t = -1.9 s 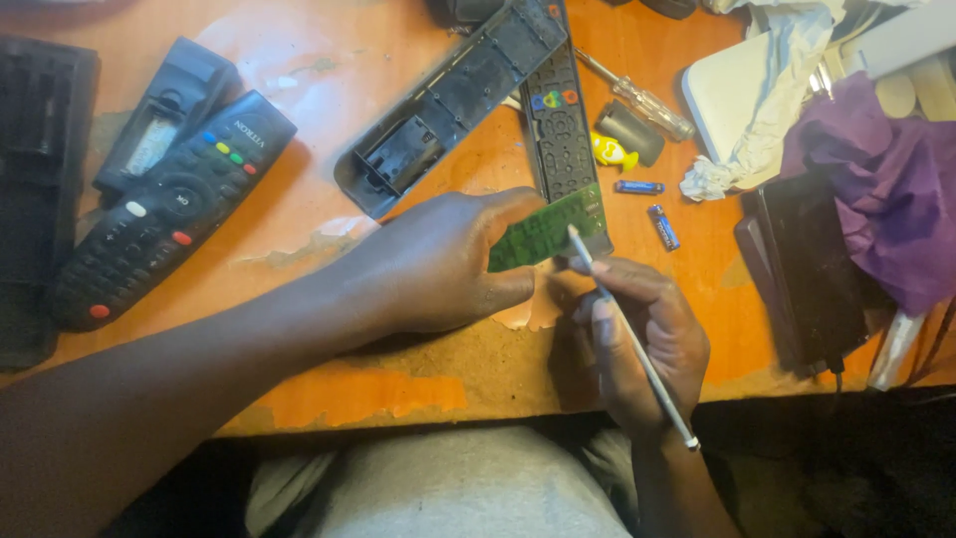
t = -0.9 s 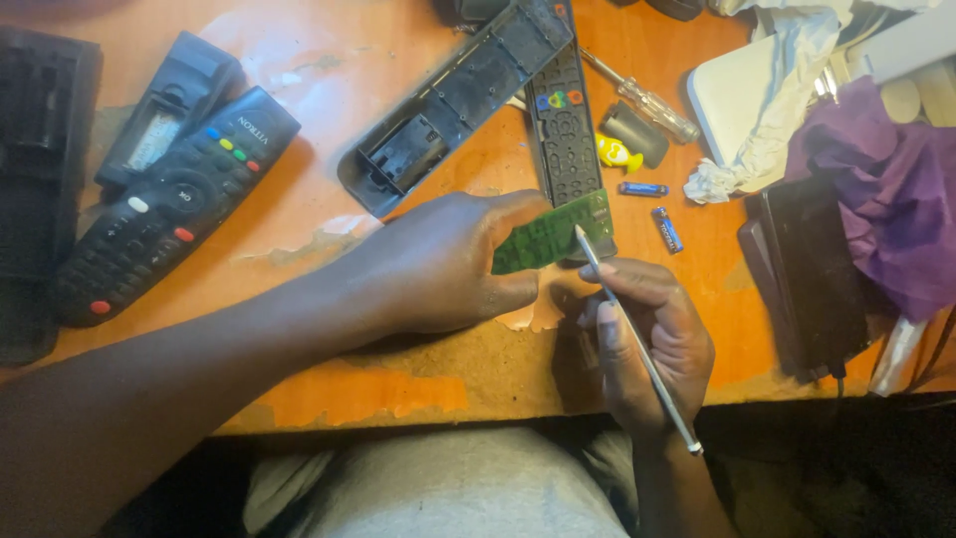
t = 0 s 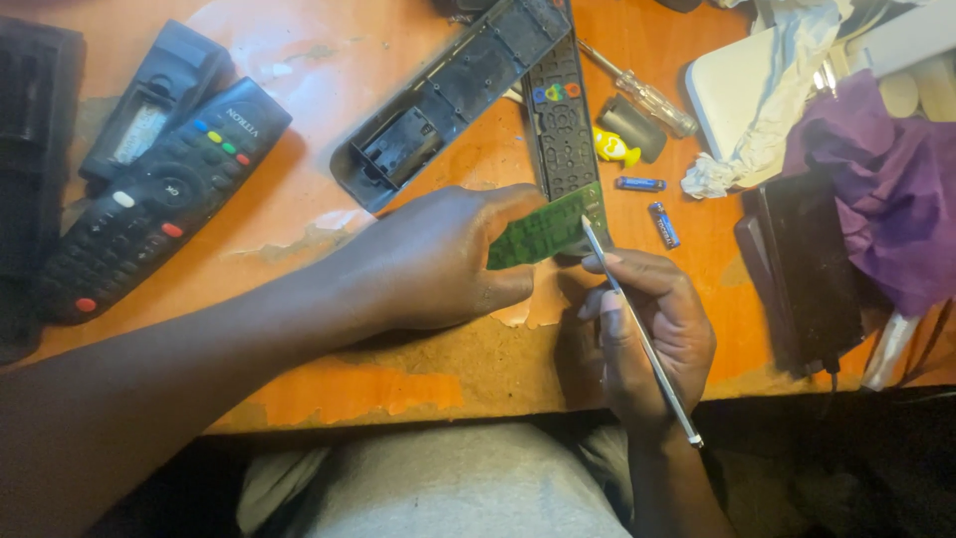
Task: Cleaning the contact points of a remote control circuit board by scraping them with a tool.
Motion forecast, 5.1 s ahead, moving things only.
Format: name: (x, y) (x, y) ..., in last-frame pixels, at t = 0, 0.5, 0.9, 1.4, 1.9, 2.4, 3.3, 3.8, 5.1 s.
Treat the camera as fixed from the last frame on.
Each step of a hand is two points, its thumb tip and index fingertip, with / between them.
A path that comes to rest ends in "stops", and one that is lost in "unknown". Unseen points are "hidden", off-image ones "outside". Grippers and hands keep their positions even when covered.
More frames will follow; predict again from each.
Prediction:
thin pencil-like scraping tool: (642, 332) (638, 341) (638, 341) (631, 337) (621, 345) (618, 343) (623, 343) (611, 345) (600, 346)
left hand: (532, 276)/(557, 224) (527, 279)/(553, 226) (526, 277)/(555, 229) (542, 279)/(556, 228) (544, 281)/(560, 228) (552, 284)/(558, 232) (553, 282)/(550, 236) (524, 283)/(520, 240) (526, 276)/(508, 239)
right hand: (611, 300)/(602, 276) (608, 303)/(598, 279) (607, 305)/(598, 280) (596, 312)/(585, 284) (597, 314)/(584, 282) (590, 316)/(577, 284) (591, 319)/(577, 289) (579, 318)/(566, 287) (571, 316)/(559, 283)

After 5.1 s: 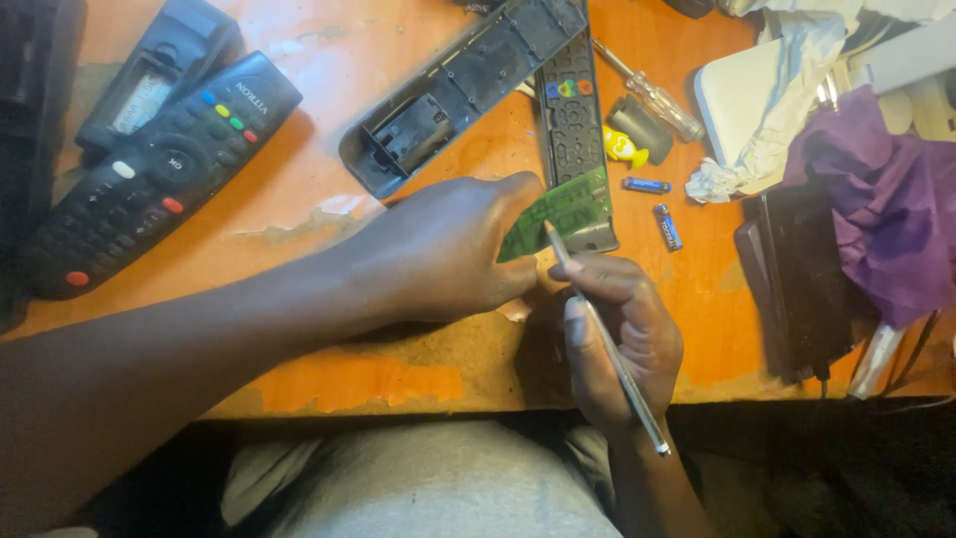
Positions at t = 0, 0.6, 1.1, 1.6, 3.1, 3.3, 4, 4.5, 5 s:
right hand: (579, 306)/(567, 273) (573, 307)/(560, 273) (569, 315)/(557, 283) (574, 318)/(562, 282) (578, 311)/(566, 279) (583, 309)/(571, 278) (578, 311)/(565, 277) (584, 304)/(574, 275) (594, 296)/(587, 271)

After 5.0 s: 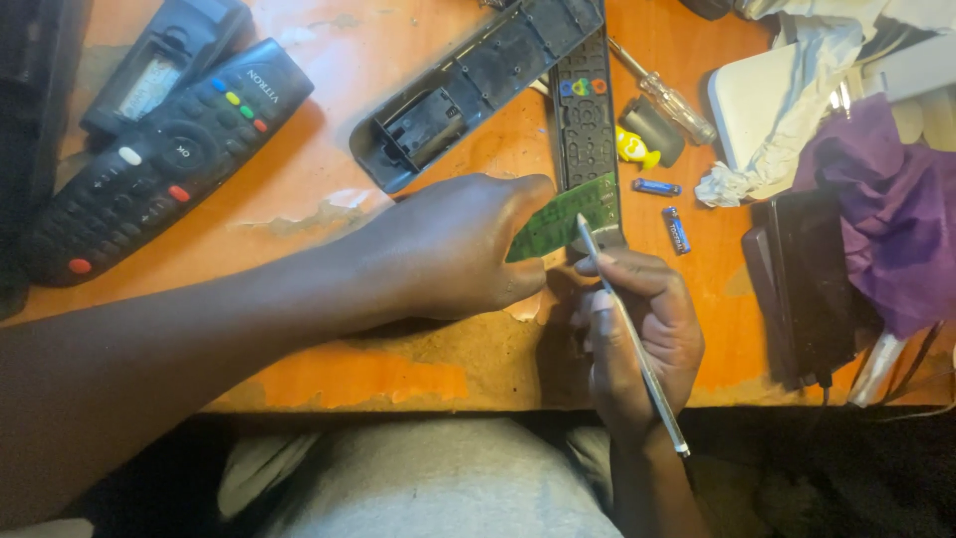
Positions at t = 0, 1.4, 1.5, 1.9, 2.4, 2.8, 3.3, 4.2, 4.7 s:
thin pencil-like scraping tool: (632, 335) (685, 338) (683, 344) (673, 341) (637, 347) (636, 345) (623, 354) stops
right hand: (608, 297)/(600, 272) (653, 307)/(656, 277) (651, 313)/(656, 283) (636, 301)/(642, 284) (601, 311)/(605, 298) (600, 311)/(601, 299) (594, 315)/(596, 303) stops

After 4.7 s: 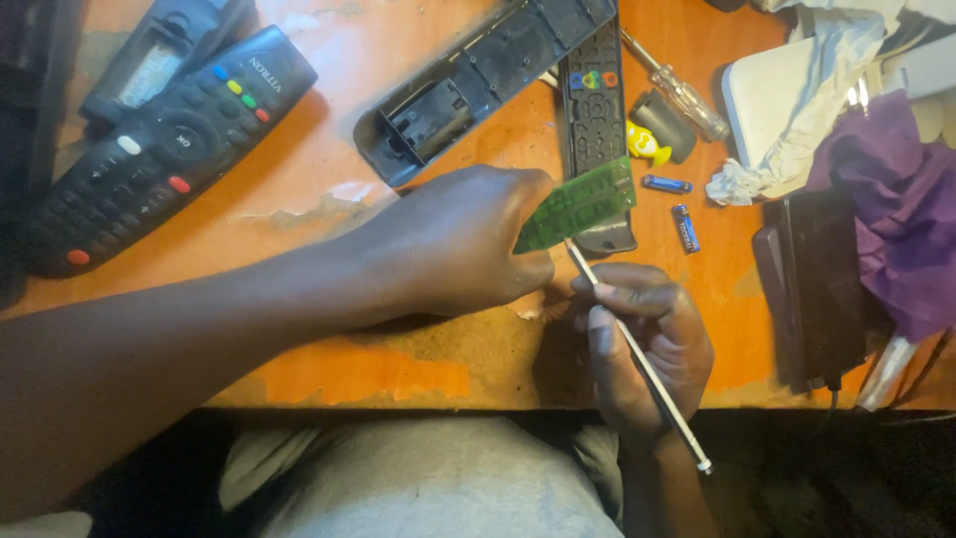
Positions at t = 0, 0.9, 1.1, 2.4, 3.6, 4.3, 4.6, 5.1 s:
left hand: (544, 261)/(526, 233) (547, 265)/(522, 238) (551, 268)/(523, 238) (547, 264)/(522, 237) (557, 267)/(527, 239) (546, 264)/(525, 238) (563, 269)/(525, 241) (564, 273)/(524, 241)

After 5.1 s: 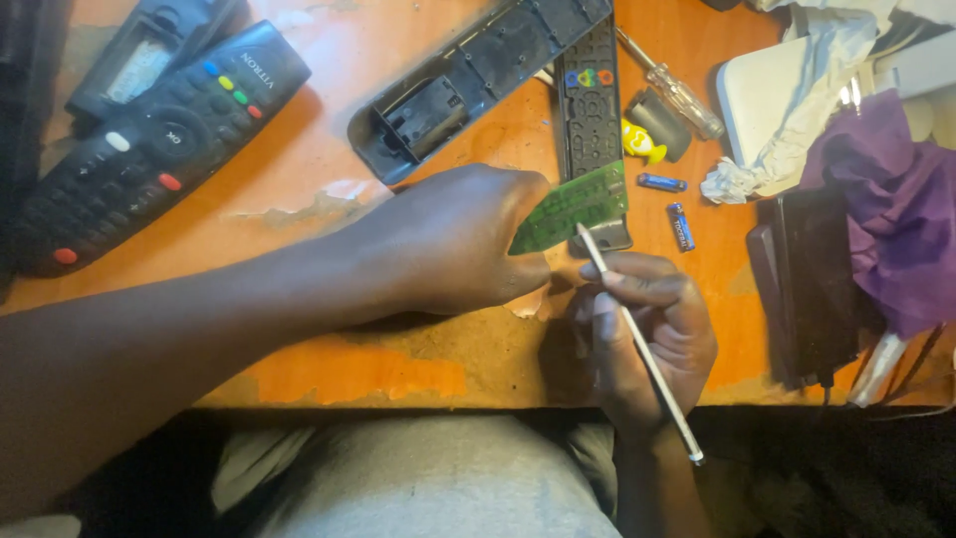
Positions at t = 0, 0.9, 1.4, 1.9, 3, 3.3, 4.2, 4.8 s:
thin pencil-like scraping tool: (639, 342) (647, 341) (646, 346) (644, 351) (651, 345) (646, 349) (647, 350) (663, 347)
left hand: (559, 271)/(519, 239) (540, 258)/(512, 236) (541, 263)/(517, 240) stops
right hand: (607, 306)/(609, 297) (613, 299)/(615, 294) (613, 301)/(615, 298) (613, 306)/(615, 301) (617, 298)/(621, 296) (615, 305)/(619, 301) (615, 305)/(620, 301) (628, 297)/(634, 298)

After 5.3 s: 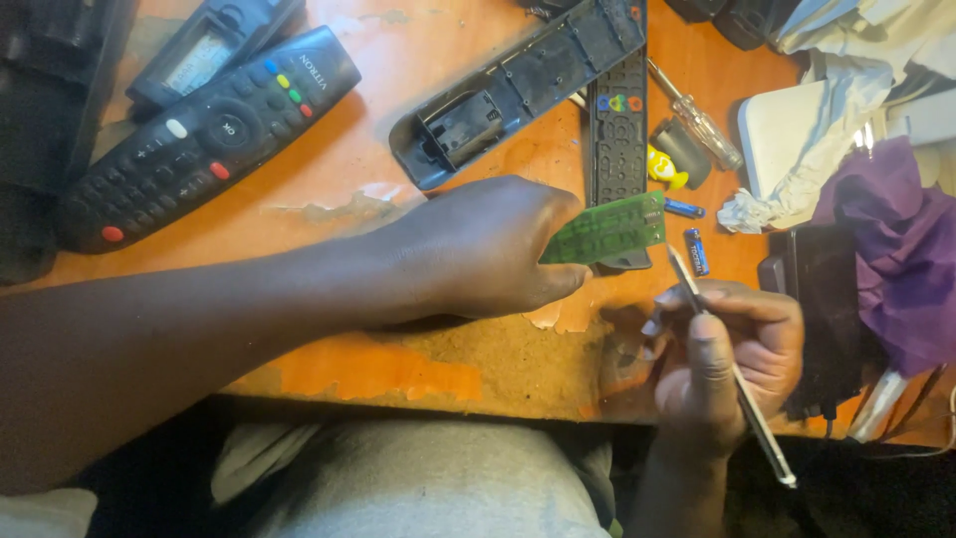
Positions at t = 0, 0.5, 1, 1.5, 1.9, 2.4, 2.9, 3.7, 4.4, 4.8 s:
thin pencil-like scraping tool: (730, 366) (687, 354) (683, 360) (672, 362) (675, 365) (680, 359) (680, 365) (676, 362) stops
left hand: (585, 274)/(556, 253) (576, 272)/(546, 256) (576, 275)/(543, 260) (571, 276)/(538, 257) (568, 276)/(542, 260) (571, 274)/(540, 258) (570, 275)/(540, 260) (568, 276)/(533, 260) (566, 278)/(539, 262) (571, 277)/(542, 259)
right hand: (702, 319)/(712, 306) (656, 309)/(658, 305) (655, 312)/(655, 307) (647, 319)/(648, 310) stops

